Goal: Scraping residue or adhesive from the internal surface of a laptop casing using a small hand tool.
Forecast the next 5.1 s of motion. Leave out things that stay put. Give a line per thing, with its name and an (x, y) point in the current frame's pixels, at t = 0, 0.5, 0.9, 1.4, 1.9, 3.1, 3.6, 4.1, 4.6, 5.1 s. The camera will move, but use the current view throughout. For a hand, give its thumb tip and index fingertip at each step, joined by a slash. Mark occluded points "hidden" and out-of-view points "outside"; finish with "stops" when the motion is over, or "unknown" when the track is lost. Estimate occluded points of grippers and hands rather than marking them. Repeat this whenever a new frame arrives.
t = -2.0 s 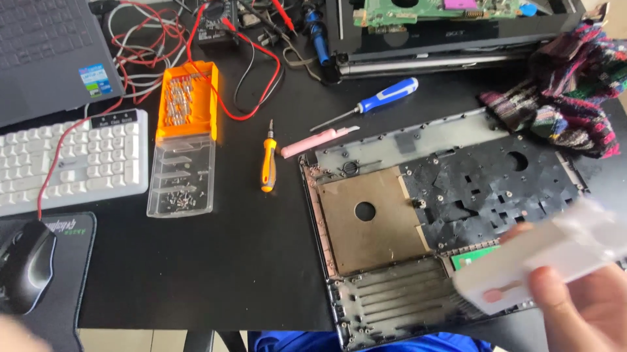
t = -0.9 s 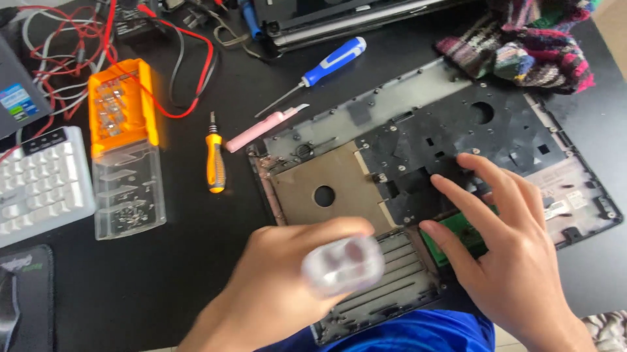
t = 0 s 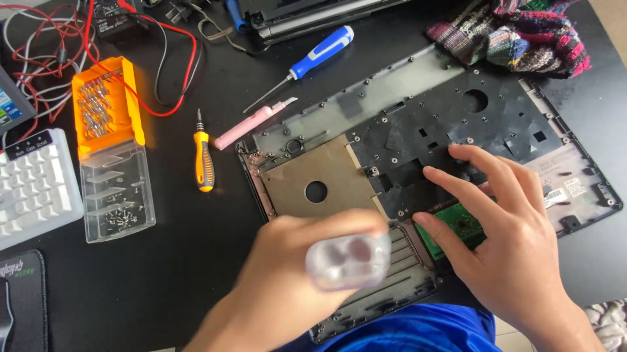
white cleaning brush with clear cap: (348, 261) (373, 260) (375, 235) (395, 232) (385, 259) (349, 310) (376, 323) (392, 323) (378, 334) (415, 317)
left hand: (370, 268)/(370, 250) (373, 262)/(378, 244) (365, 249)/(378, 229) (391, 251)/(389, 229) (377, 264)/(385, 250) (359, 318)/(364, 279) (386, 322)/(385, 297) (381, 307)/(398, 301) (388, 328)/(396, 309) (405, 308)/(419, 294)

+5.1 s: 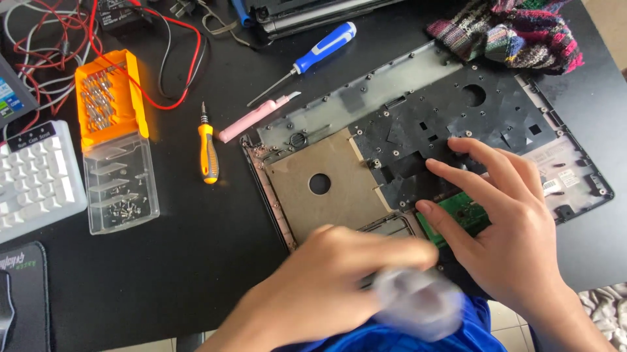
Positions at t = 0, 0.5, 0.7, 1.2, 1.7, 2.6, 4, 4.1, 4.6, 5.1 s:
white cleaning brush with clear cap: (416, 301) (334, 330) (298, 336) (304, 319) (332, 325) (304, 322) (385, 265) (380, 295) (385, 313) (354, 286)
left hand: (407, 293)/(420, 279) (344, 339)/(355, 315) outside/(328, 318) (326, 344)/(333, 289) (351, 341)/(346, 281) (323, 320)/(327, 283) (387, 271)/(388, 231) (365, 291)/(391, 255) (378, 306)/(394, 297) (380, 280)/(378, 263)

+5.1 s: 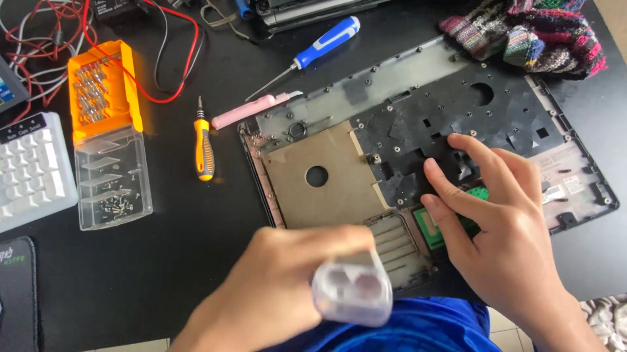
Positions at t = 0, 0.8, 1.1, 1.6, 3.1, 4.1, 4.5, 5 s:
white cleaning brush with clear cap: (353, 288) (398, 310) (420, 259) (421, 286) (393, 213) (410, 260) (404, 290) (390, 286)
left hand: (379, 282)/(377, 265) (394, 306)/(408, 278) (405, 260)/(424, 236) (423, 272)/(421, 247) (412, 243)/(416, 229) (406, 265)/(418, 233) (371, 274)/(394, 246) (341, 264)/(378, 232)
right hand: (432, 194)/(425, 174) (432, 195)/(423, 171) (432, 195)/(425, 173) (433, 192)/(424, 174) (432, 194)/(426, 172) (434, 192)/(426, 174) (433, 187)/(426, 170) (420, 201)/(425, 173)

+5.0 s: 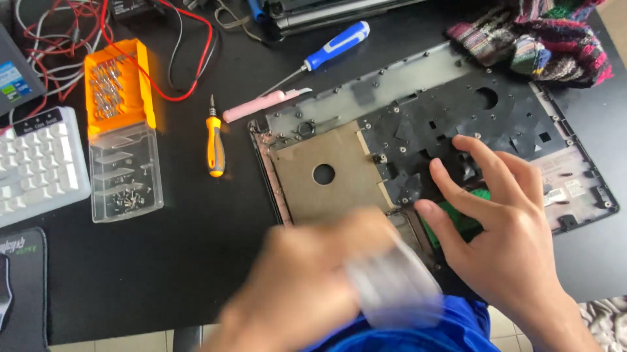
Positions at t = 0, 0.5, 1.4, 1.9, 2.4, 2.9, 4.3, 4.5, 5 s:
white cleaning brush with clear cap: (394, 286) (402, 275) (402, 268) (392, 307) (370, 311) (302, 318) (303, 251) (344, 294) (352, 286)
left hand: (346, 263)/(383, 233) (365, 260)/(398, 227) (388, 253)/(401, 225) (375, 281)/(392, 256) (354, 304)/(369, 265) (319, 319)/(318, 279) (333, 272)/(339, 256) (344, 275)/(355, 261) (334, 269)/(359, 244)

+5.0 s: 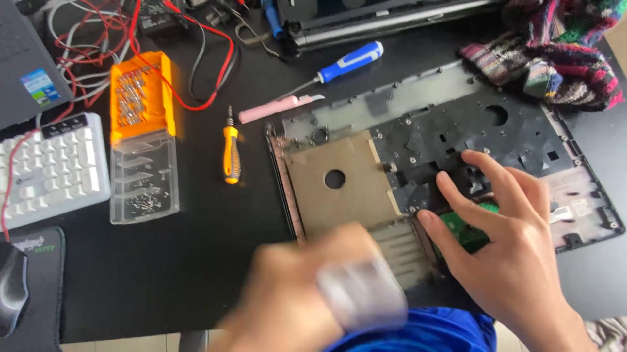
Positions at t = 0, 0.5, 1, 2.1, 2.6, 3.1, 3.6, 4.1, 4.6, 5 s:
white cleaning brush with clear cap: (362, 292) (376, 303) (431, 314) (434, 276) (478, 323) (413, 234) (402, 244) (389, 306) (247, 251) (302, 259)
laptop palmrest casing: (436, 183) (436, 185) (435, 183) (436, 188) (434, 187) (432, 187) (431, 187) (431, 188) (427, 192) (427, 192)
left hand: (343, 275)/(369, 252) (347, 276)/(380, 258) (414, 287)/(428, 276) (418, 275)/(420, 263) (440, 303)/(454, 276) (413, 259)/(439, 236) (398, 253)/(405, 233) (378, 311)/(392, 269) (273, 269)/(281, 236) (290, 247)/(320, 246)
right hand: (426, 216)/(436, 188) (427, 217)/(435, 190) (425, 216)/(435, 189) (440, 209)/(437, 188) (444, 213)/(436, 189) (440, 215)/(435, 189) (439, 210)/(432, 189) (441, 213)/(434, 191) (441, 218)/(432, 191) (449, 215)/(443, 192)

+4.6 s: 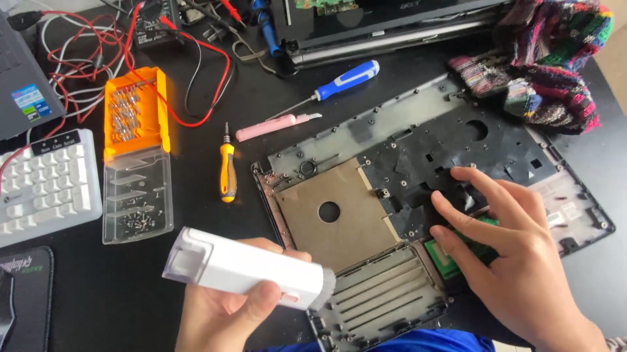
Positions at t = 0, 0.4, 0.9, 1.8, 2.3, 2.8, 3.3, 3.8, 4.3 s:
white cleaning brush with clear cap: (249, 270) (305, 276) (401, 257) (571, 280) (427, 306) outside (455, 262) (413, 300) (459, 289)
laptop palmrest casing: (427, 205) (427, 205) (422, 213) (421, 225) (415, 224) stops
left hand: (277, 288)/(282, 253) (293, 265)/(322, 261) (434, 329)/(423, 256) outside/(327, 260) outside/(320, 263) outside/(320, 262) outside/(316, 257) stops
right hand: (441, 231)/(431, 204) (449, 228)/(443, 205) (434, 331)/(393, 261) (569, 284)/(575, 253) (370, 310)/(385, 276) outside/(348, 344) (392, 286)/(413, 275) (369, 303)/(379, 292) (412, 297)/(421, 298)

